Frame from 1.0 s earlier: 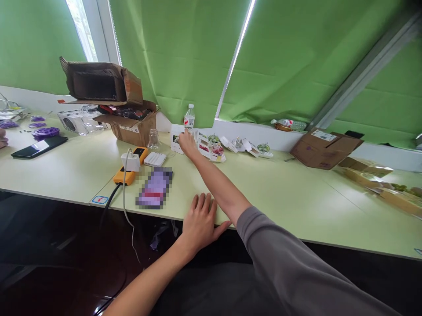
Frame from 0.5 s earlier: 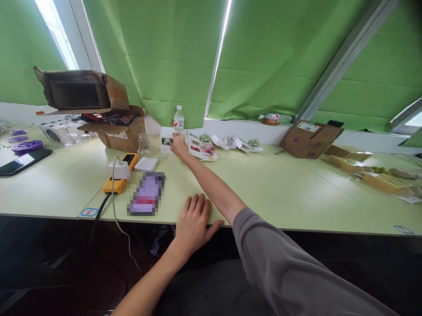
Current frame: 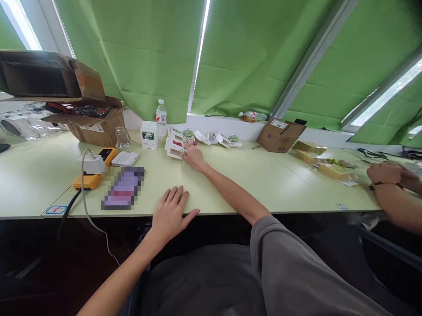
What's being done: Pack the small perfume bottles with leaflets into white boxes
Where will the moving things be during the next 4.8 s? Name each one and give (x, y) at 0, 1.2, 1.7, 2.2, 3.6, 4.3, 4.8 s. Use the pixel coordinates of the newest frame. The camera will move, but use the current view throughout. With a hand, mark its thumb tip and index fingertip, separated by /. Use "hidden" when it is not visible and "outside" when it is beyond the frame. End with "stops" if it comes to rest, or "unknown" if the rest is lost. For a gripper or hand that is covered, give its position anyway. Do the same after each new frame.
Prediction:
white box with pink flower picture: (177, 147) (194, 166) (201, 173) (205, 177) (208, 171) stops
small round pink perfume bottle: (191, 144) (220, 162) (240, 171) (260, 176) stops
left hand: (196, 211)/(191, 194) (200, 213)/(195, 197) (199, 181)/(192, 172) (207, 178)/(200, 173) (209, 178)/(198, 165) (209, 177)/(204, 167) (210, 177)/(206, 168)
right hand: (187, 153)/(185, 150) (206, 181)/(207, 181) (214, 190)/(214, 191) (221, 191)/(219, 193) (216, 182)/(218, 190) (222, 178)/(216, 180) (223, 180)/(217, 180)

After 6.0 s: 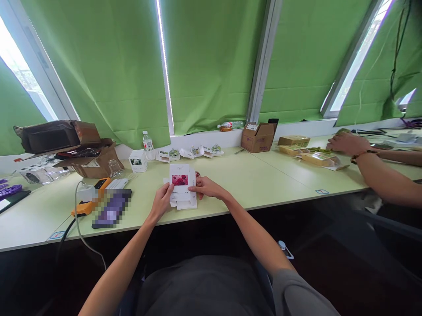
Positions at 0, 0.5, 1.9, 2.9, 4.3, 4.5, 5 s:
left hand: (175, 186)/(176, 193) (172, 184)/(177, 186) (175, 186)/(173, 175) (166, 181)/(176, 182) (177, 185)/(177, 183) stops
right hand: (189, 191)/(190, 192) (190, 185)/(188, 185) (188, 183)/(185, 186) (182, 190)/(181, 189) (190, 184)/(188, 187) stops

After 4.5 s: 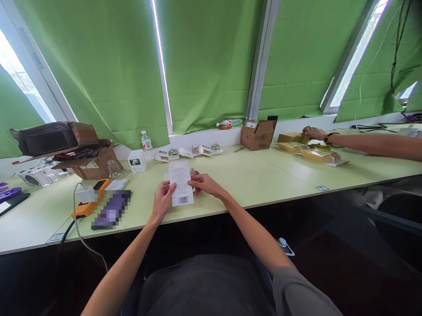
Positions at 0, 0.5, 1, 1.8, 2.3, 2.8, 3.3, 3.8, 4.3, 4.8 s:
left hand: (175, 185)/(175, 183) (173, 184)/(175, 183) (174, 184)/(174, 184) (174, 185)/(177, 181) (177, 186)/(176, 180) (174, 186)/(177, 180) (170, 184)/(168, 176) (172, 185)/(168, 177) (172, 185)/(166, 172) (170, 184)/(171, 175)
right hand: (189, 183)/(187, 186) (189, 182)/(186, 185) (190, 181)/(187, 185) (189, 183)/(189, 190) (187, 186)/(184, 178) (183, 194)/(180, 179) (188, 183)/(185, 188) (188, 182)/(184, 173) (190, 180)/(187, 165) (194, 193)/(184, 173)

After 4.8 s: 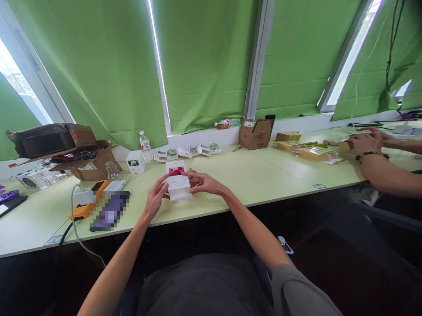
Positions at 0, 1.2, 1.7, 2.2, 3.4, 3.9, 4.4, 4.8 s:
left hand: (168, 185)/(170, 175) (173, 193)/(172, 178) stops

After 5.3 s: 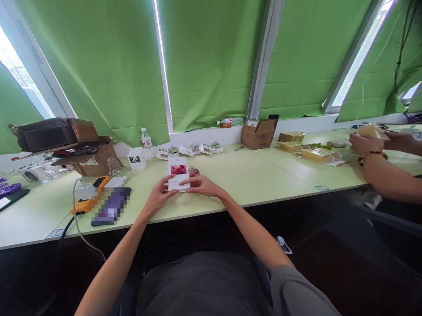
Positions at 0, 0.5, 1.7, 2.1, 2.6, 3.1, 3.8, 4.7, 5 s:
right hand: (188, 193)/(181, 185) (187, 189)/(180, 177) stops

